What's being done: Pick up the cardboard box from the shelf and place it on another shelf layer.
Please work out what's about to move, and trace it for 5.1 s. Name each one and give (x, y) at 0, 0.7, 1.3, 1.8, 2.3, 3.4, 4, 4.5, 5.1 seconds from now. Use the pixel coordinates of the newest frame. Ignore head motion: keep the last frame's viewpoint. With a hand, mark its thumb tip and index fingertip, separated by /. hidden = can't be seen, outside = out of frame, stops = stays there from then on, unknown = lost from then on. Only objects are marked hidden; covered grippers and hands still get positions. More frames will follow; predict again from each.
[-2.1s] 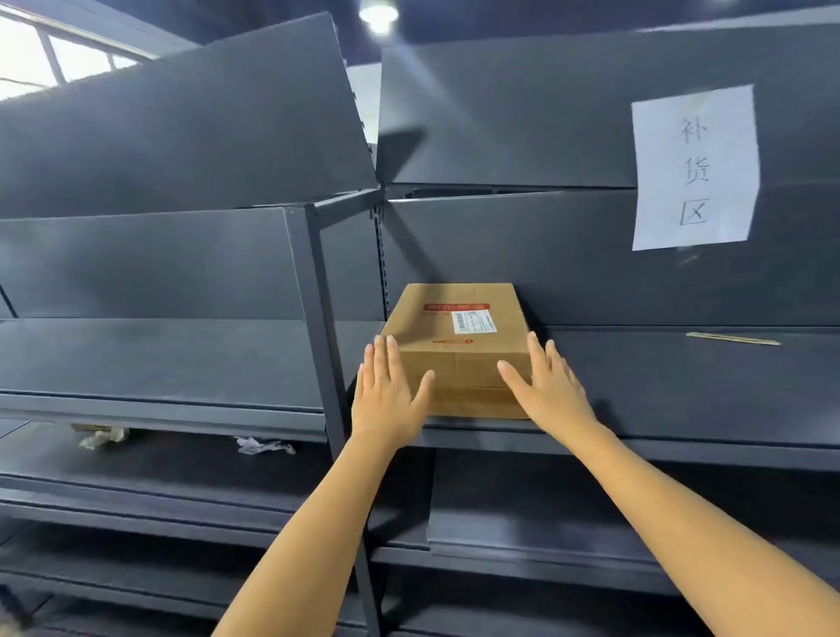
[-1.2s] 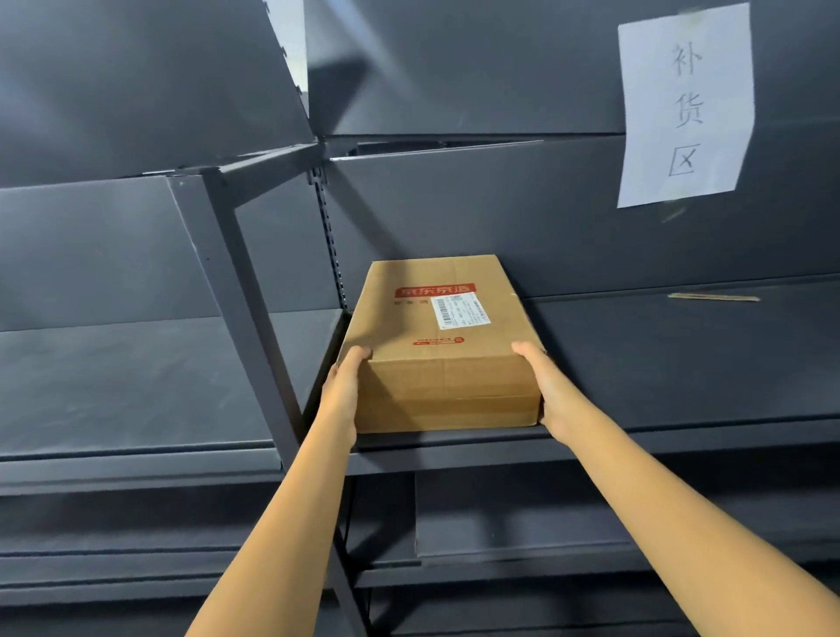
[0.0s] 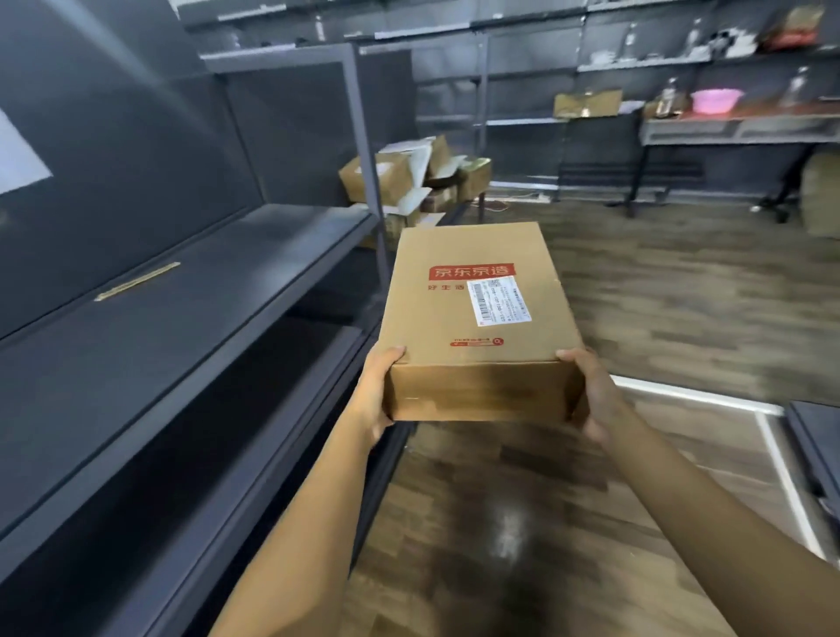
large flat cardboard box with red logo: (479, 315) (567, 277) (584, 222) (607, 206) (580, 184) (468, 176) (447, 175) (418, 186) (391, 212)
left hand: (403, 343)/(408, 341) (506, 296)/(504, 298) (530, 250)/(527, 246) (563, 237)/(553, 237) (543, 217)/(534, 217) (472, 221)/(448, 232) (445, 230)/(435, 228) (414, 236)/(404, 240) (389, 259)/(386, 266)
right hand: (551, 349)/(548, 342) (624, 321)/(630, 317) (627, 265)/(632, 260) (643, 246)/(639, 252) (609, 220)/(608, 223) (494, 203)/(478, 201) (468, 191)/(449, 200) (437, 205)/(423, 212) (414, 232)/(408, 237)

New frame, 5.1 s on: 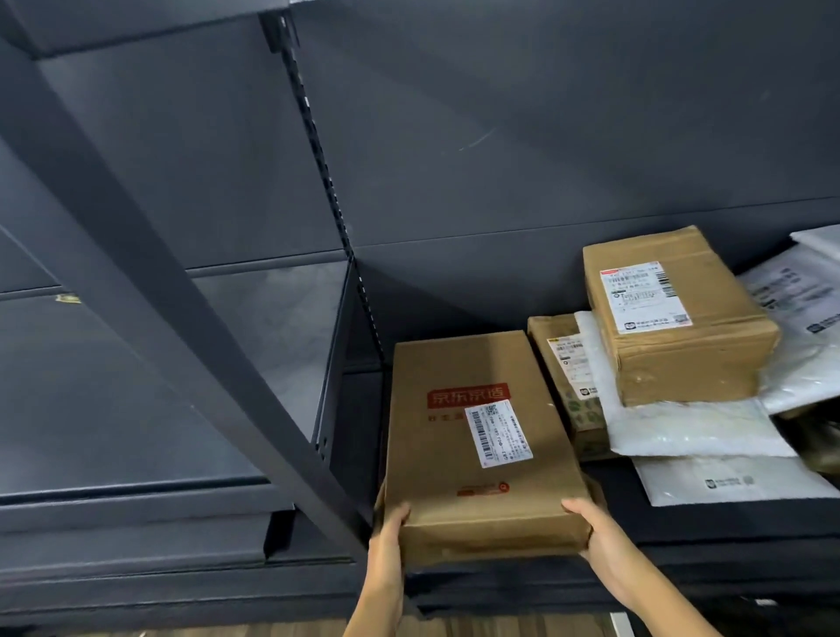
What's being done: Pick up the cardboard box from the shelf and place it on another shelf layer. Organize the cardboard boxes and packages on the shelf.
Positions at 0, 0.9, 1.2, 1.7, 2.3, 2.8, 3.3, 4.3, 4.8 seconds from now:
large flat cardboard box with red logo: (480, 444) (471, 419) (473, 422) (478, 448) stops
small plain cardboard box with white label: (676, 315) (676, 315) (676, 315) (661, 321) (642, 290) (540, 246) (524, 256) (433, 333) (426, 361)
left hand: (410, 503)/(409, 502) (410, 477)/(391, 460) (411, 480)/(388, 462) (633, 314)/(582, 328) (596, 345)/(591, 327) (518, 322)/(482, 279) (541, 323)/(470, 268) (400, 364)/(384, 343) (395, 377)/(391, 377)
right hand: (555, 499)/(554, 482) (535, 471)/(553, 441) (538, 468)/(558, 443) (790, 298)/(805, 287) (741, 323)/(734, 299) (615, 319)/(612, 275) (611, 310)/(560, 296) (475, 348)/(475, 335) (466, 369)/(487, 358)

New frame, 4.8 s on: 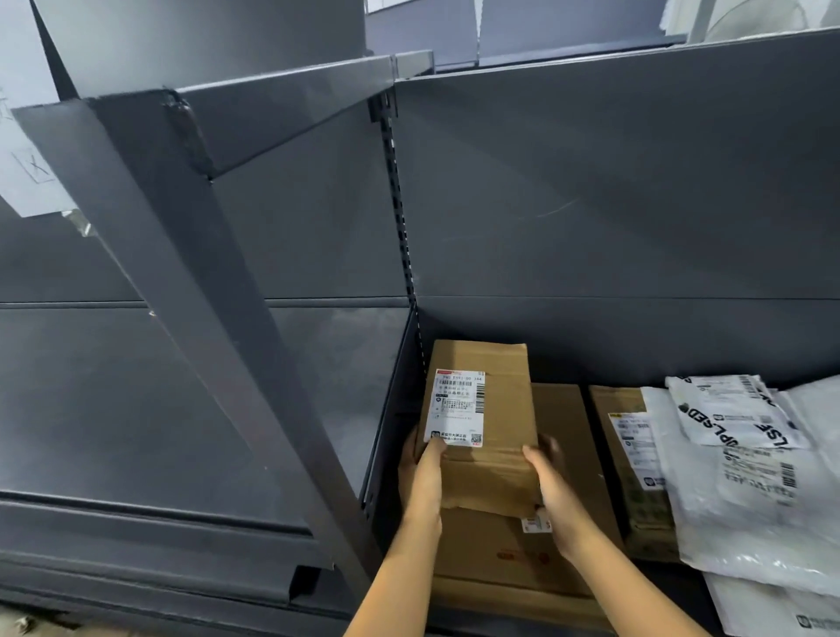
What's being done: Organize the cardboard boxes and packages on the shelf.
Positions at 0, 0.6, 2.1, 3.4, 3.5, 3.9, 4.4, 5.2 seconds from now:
white bubble mailer: (748, 493) (748, 493) (780, 500) (835, 402) (774, 370) (667, 352) (618, 355) (644, 441)
left hand: (446, 437)/(440, 433) (447, 422)/(436, 413) (752, 567)/(751, 524) (756, 462)/(741, 437) (698, 438)/(692, 410) (594, 419)/(596, 389) (558, 408)/(552, 385) (593, 464)/(554, 409)
right hand: (522, 441)/(544, 429) (522, 423)/(535, 413) outside outside outside (734, 408)/(726, 377) (678, 398)/(674, 372) (701, 462)/(701, 428)

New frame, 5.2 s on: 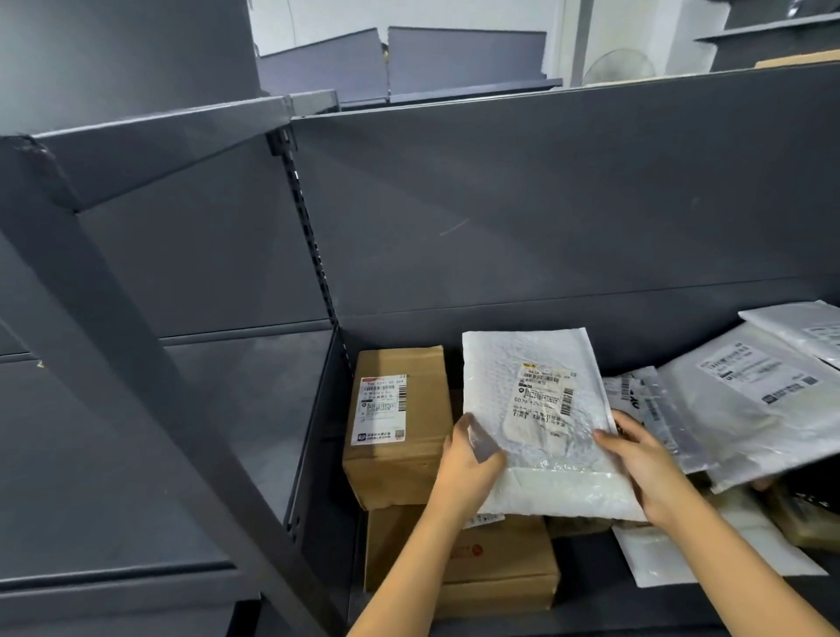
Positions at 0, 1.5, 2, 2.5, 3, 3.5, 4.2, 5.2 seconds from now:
white bubble mailer: (545, 423) (449, 417) stops
cardboard box with green patterned tape: (577, 525) (577, 525) (577, 525) (578, 431) (576, 437) (602, 482) (677, 404) (697, 375)
left hand: (504, 450)/(470, 407) (409, 423)/(377, 397) (596, 411)/(582, 372) (584, 480)/(565, 456) (583, 488)/(560, 473) (604, 498)/(566, 481) (688, 455)/(629, 403) (603, 434)/(612, 415)
right hand: (590, 433)/(588, 405) (491, 416)/(494, 411) (631, 465)/(627, 459) (639, 487)/(649, 496) (615, 493)/(610, 492) (631, 487)/(641, 484) (718, 467)/(727, 455) (645, 469)/(703, 377)

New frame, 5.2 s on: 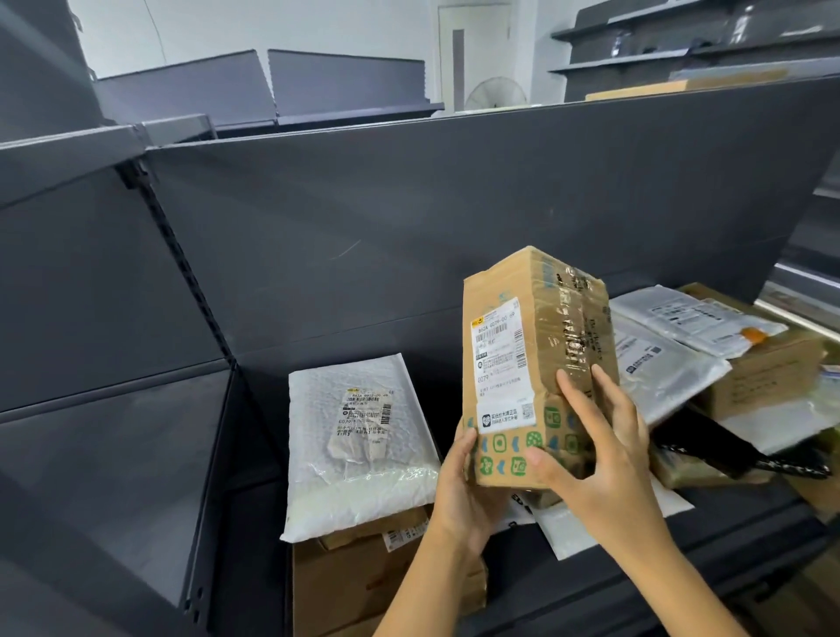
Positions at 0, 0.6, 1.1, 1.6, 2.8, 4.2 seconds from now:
cardboard box with green patterned tape: (538, 370) (541, 401) (512, 437) (478, 420) (425, 433) (398, 448)
small white pouch with black lettering: (516, 512) (516, 512) (516, 512) (516, 512) hidden (486, 471)
left hand: (497, 430)/(506, 411) (554, 430)/(511, 367) (533, 460)/(484, 408) (486, 441)/(442, 402) (432, 460)/(398, 436) (513, 537)/(513, 544)
right hand: (527, 457)/(561, 366) (606, 421)/(559, 408) (577, 436)/(538, 441) (536, 411)/(497, 421) (461, 441)/(453, 419) (498, 497)/(486, 495)

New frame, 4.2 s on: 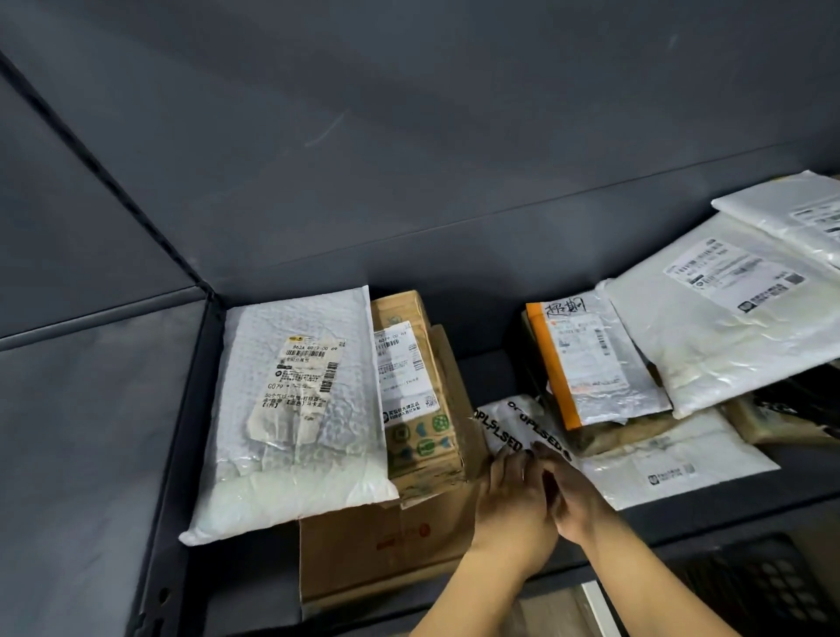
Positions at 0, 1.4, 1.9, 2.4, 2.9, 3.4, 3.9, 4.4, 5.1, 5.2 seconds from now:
small white pouch with black lettering: (521, 428) (513, 423) (541, 416) (594, 434) (614, 411) (428, 394) (354, 353) (335, 357) (328, 354) (328, 354)
left hand: (550, 517)/(548, 513) (525, 477)/(521, 430) (533, 451)/(512, 395) (553, 433)/(554, 427) (559, 448)/(555, 444) (385, 413)/(381, 389) (288, 383)/(285, 359) (335, 379)/(303, 340) (584, 384)/(595, 393) (586, 393)/(608, 393)
right hand: (534, 452)/(519, 449) (537, 515)/(530, 481) (554, 426)/(556, 433) (657, 491)/(629, 435) (637, 451)/(622, 404) (441, 440)/(441, 403) (375, 383)/(396, 326) (381, 358)/(383, 328) (598, 368)/(606, 347) (596, 373)/(610, 351)

